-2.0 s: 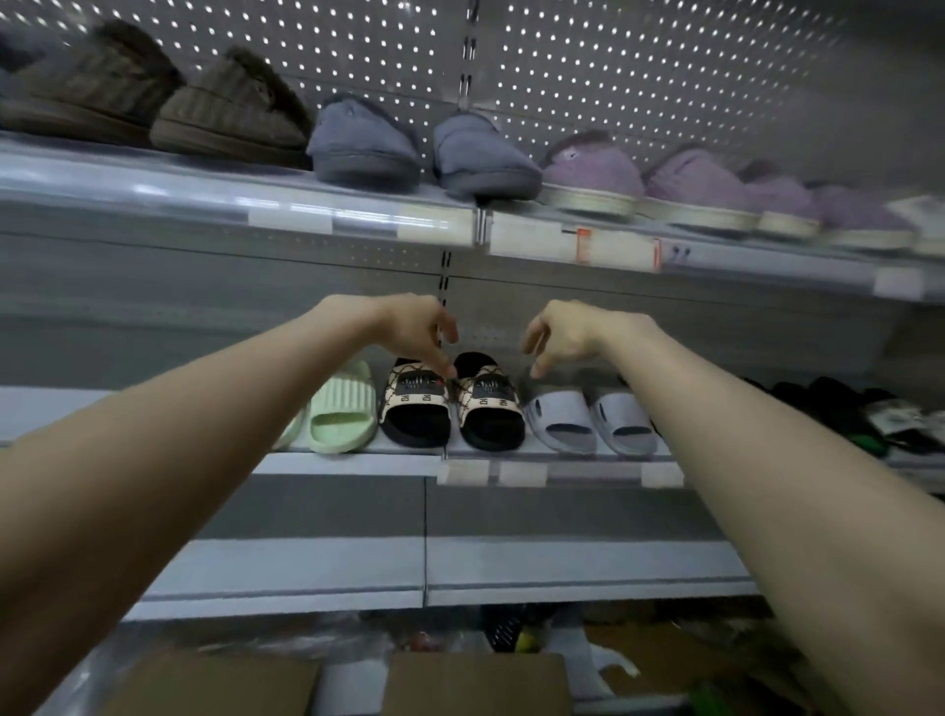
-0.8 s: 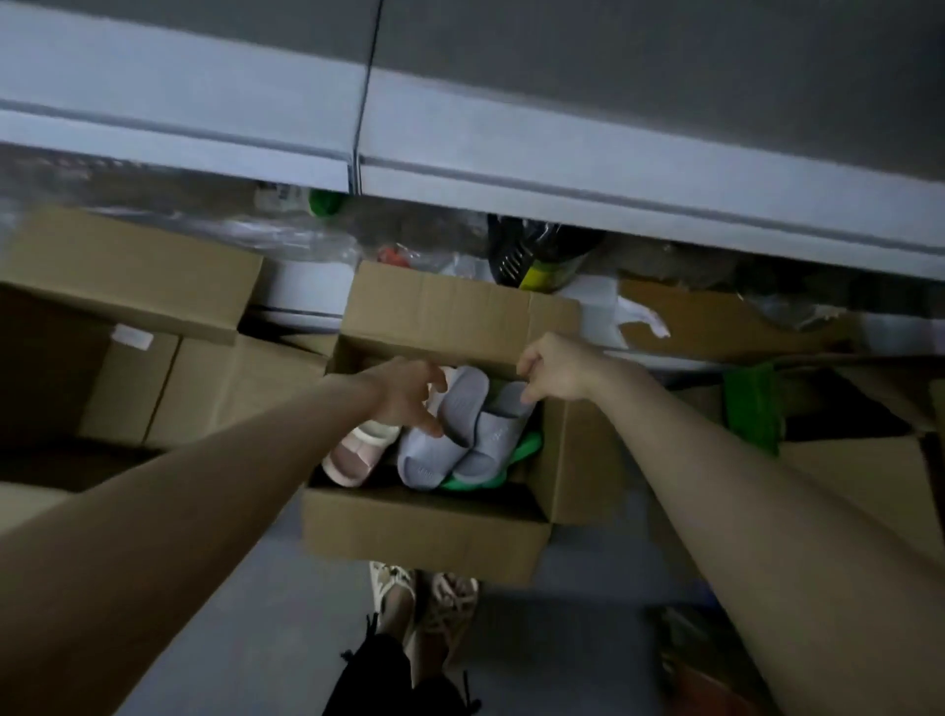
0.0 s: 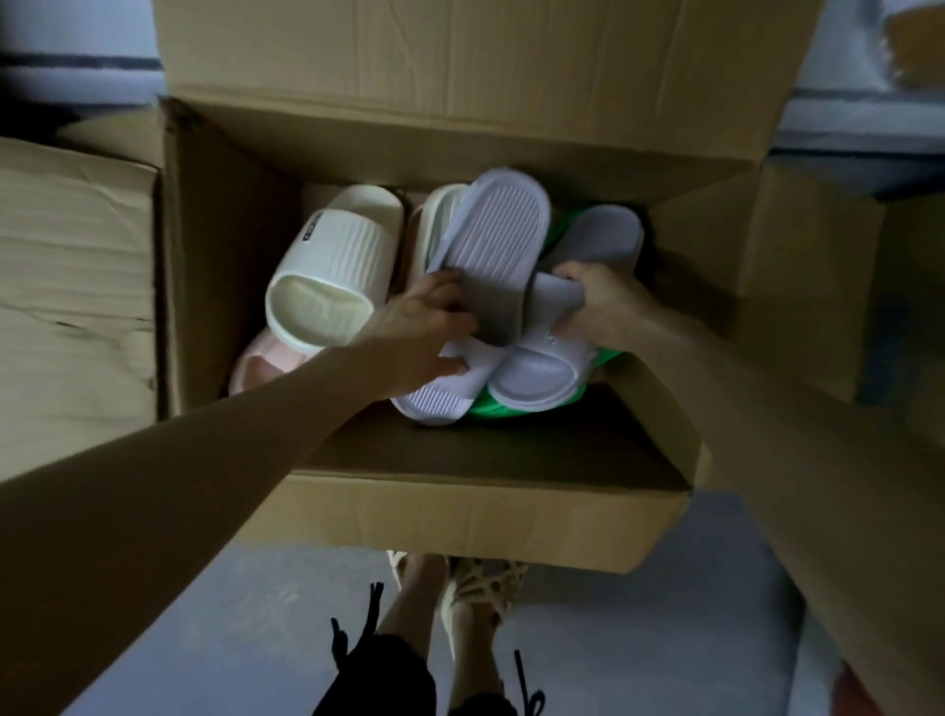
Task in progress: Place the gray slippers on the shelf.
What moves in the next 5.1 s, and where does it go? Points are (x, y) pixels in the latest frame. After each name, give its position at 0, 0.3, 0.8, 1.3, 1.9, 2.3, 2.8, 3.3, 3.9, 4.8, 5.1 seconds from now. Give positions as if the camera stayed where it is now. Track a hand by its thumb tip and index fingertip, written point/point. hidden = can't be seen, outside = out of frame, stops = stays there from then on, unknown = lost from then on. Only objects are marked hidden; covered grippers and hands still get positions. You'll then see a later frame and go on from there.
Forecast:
gray slipper: (472, 295) (468, 294) (399, 275) hidden hidden hidden hidden hidden hidden hidden hidden
gray slipper: (561, 313) (564, 316) (686, 369) hidden hidden hidden hidden hidden hidden hidden hidden
left hand: (460, 366)/(472, 326) (451, 357)/(462, 323) (390, 410)/(384, 363) unknown
right hand: (547, 313)/(546, 282) (550, 323)/(554, 308) (651, 412)/(692, 378) unknown

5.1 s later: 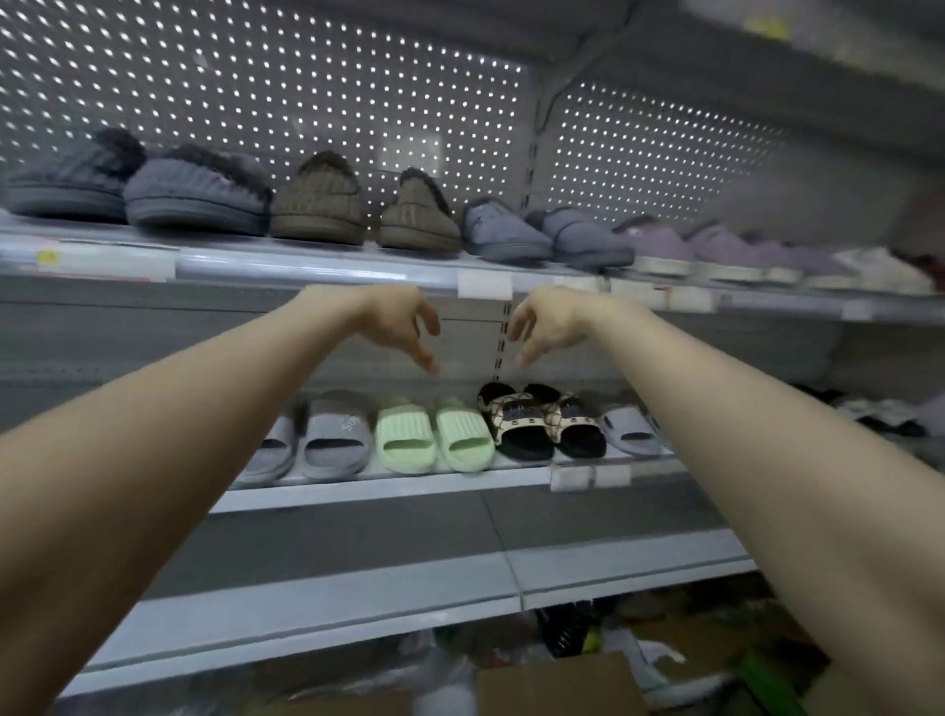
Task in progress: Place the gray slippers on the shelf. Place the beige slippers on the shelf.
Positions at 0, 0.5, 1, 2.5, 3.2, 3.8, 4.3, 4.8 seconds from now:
beige slipper: outside outside outside outside outside outside (558, 564) (448, 482)
beige slipper: outside outside outside outside outside outside (649, 560) (594, 457)
left hand: (436, 371)/(436, 334) (798, 373)/(755, 323) (859, 393)/(825, 351) outside outside outside (635, 561)/(629, 570) (554, 471)/(524, 457)
right hand: (517, 368)/(509, 342) (898, 371)/(864, 337) (909, 395)/(883, 368) outside outside outside (672, 551)/(687, 536) (621, 447)/(601, 436)

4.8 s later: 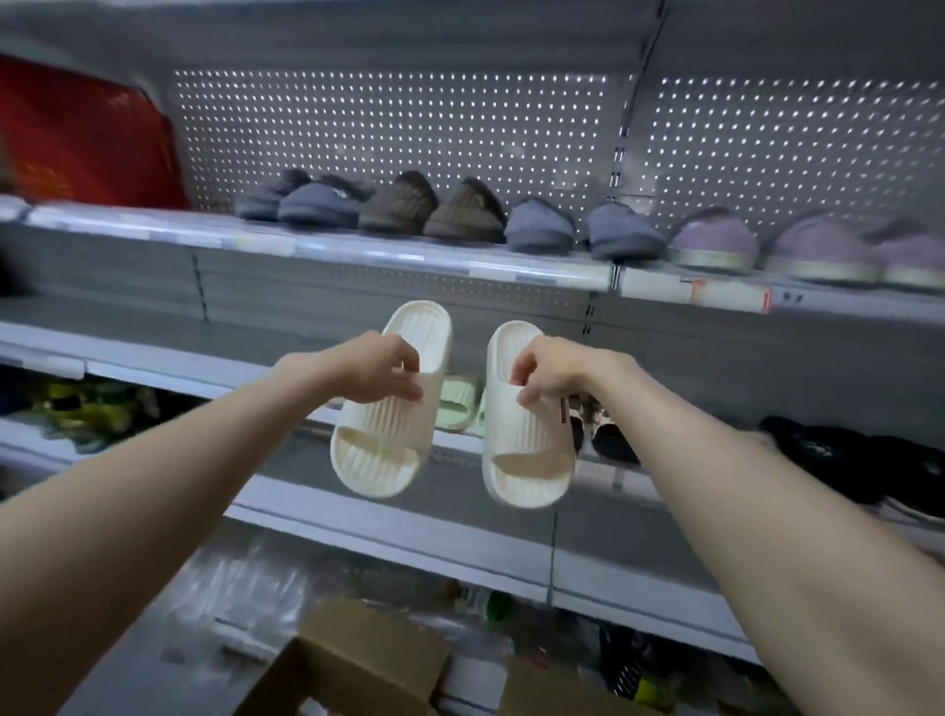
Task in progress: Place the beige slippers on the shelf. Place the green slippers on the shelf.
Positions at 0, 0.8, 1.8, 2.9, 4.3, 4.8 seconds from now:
beige slipper: (393, 402) (276, 358) (263, 346) (262, 353) hidden hidden
beige slipper: (526, 416) (354, 354) (299, 340) (293, 349) hidden hidden
left hand: (424, 389)/(416, 379) (292, 341)/(281, 340) (271, 329)/(276, 328) (275, 332)/(289, 326) (585, 375)/(632, 330) (722, 410)/(740, 369)
right hand: (518, 398)/(507, 387) (345, 339)/(339, 332) (292, 327)/(307, 326) (305, 333)/(316, 327) (698, 406)/(726, 373) (796, 423)/(806, 398)

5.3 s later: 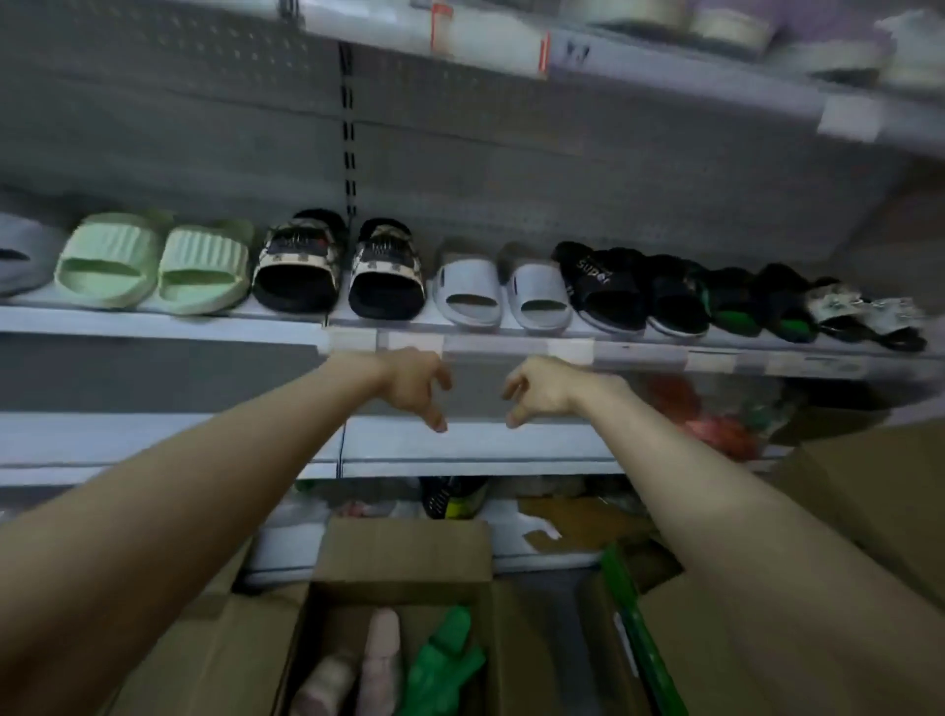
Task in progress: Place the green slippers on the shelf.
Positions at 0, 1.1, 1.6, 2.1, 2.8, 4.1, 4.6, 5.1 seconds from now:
green slipper: (447, 681) (447, 681) (441, 678) (427, 656) (390, 641) (217, 458) outside outside
green slipper: (443, 642) (443, 642) (443, 642) (443, 642) (436, 644) (361, 419) outside outside
left hand: (449, 426)/(449, 383) (386, 689)/(376, 669) (408, 689)/(403, 669) (412, 676)/(425, 639) (386, 660)/(383, 643) (228, 480)/(188, 466) outside outside
right hand: (505, 422)/(505, 396) (435, 674)/(441, 660) (434, 687)/(450, 681) (429, 667)/(428, 653) (433, 661)/(441, 633) (348, 449)/(352, 414) outside outside

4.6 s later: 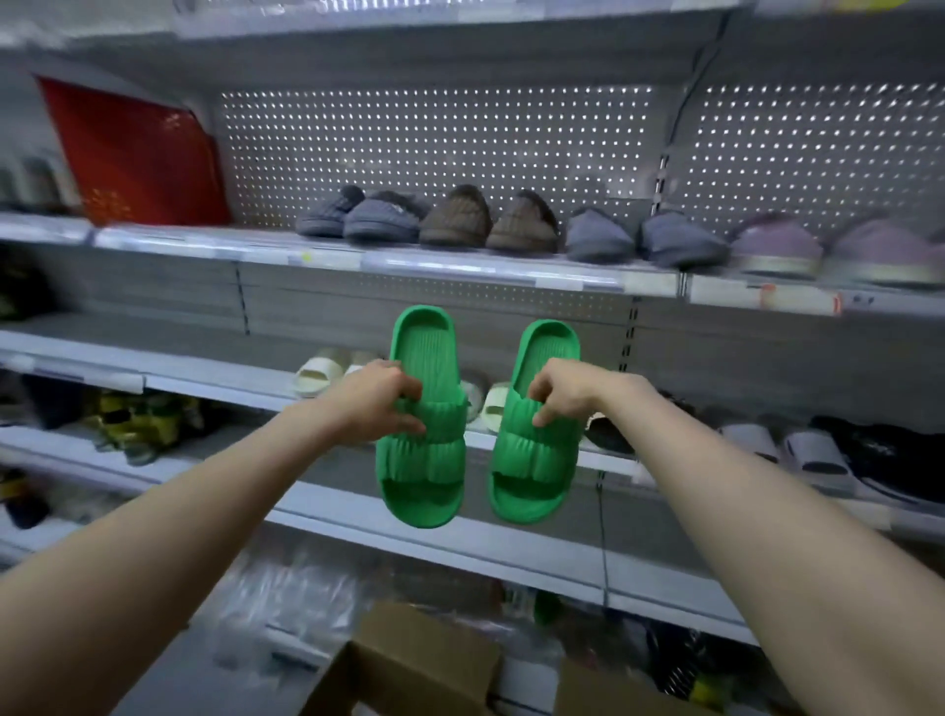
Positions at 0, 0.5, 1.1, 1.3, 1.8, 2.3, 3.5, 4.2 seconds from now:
green slipper: (424, 418) (293, 379) (247, 325) (231, 324) (229, 333) (234, 343) (206, 308) hidden
green slipper: (536, 422) (386, 381) (320, 330) (299, 323) (271, 324) (268, 342) (230, 342) hidden
left hand: (427, 422)/(419, 396) (298, 379)/(297, 356) (253, 324)/(251, 311) (242, 323)/(243, 313) (243, 329)/(254, 319) (252, 338)/(261, 337) (286, 325)/(309, 314) (468, 402)/(516, 378)
right hand: (532, 422)/(527, 397) (385, 374)/(384, 353) (322, 325)/(323, 313) (302, 319)/(304, 309) (278, 321)/(285, 315) (279, 337)/(284, 333) (322, 332)/(339, 325) (556, 436)/(596, 414)

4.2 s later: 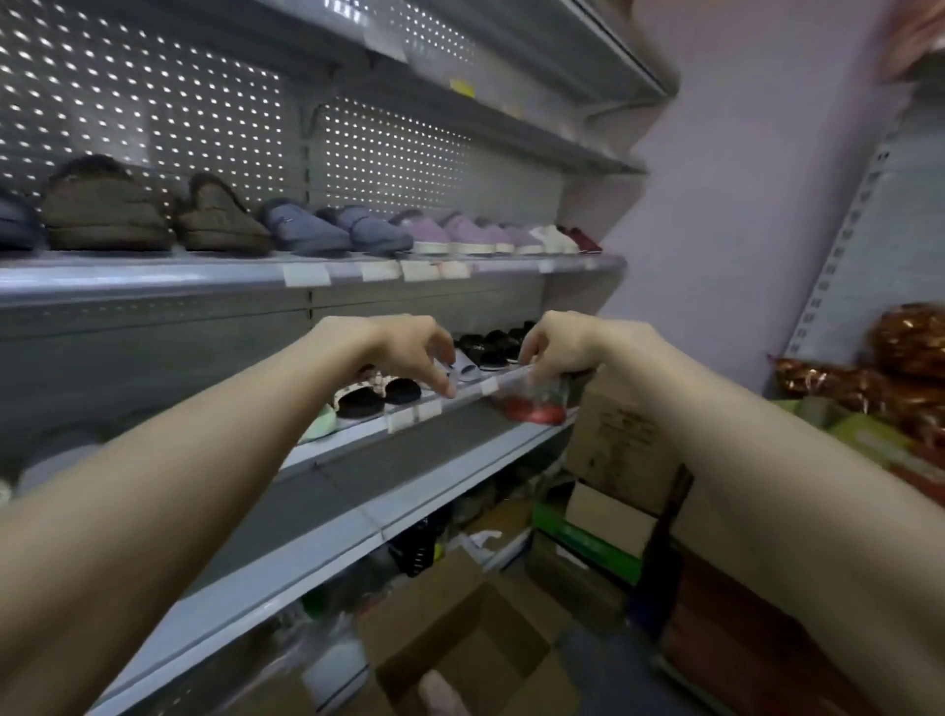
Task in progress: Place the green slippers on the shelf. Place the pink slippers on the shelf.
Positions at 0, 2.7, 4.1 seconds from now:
pink slipper: hidden outside (367, 447)
pink slipper: (442, 694) outside (379, 424)
left hand: (458, 392)/(452, 364) outside (374, 447)/(372, 436)
right hand: (523, 384)/(517, 364) (453, 700)/(444, 701) (409, 409)/(402, 406)

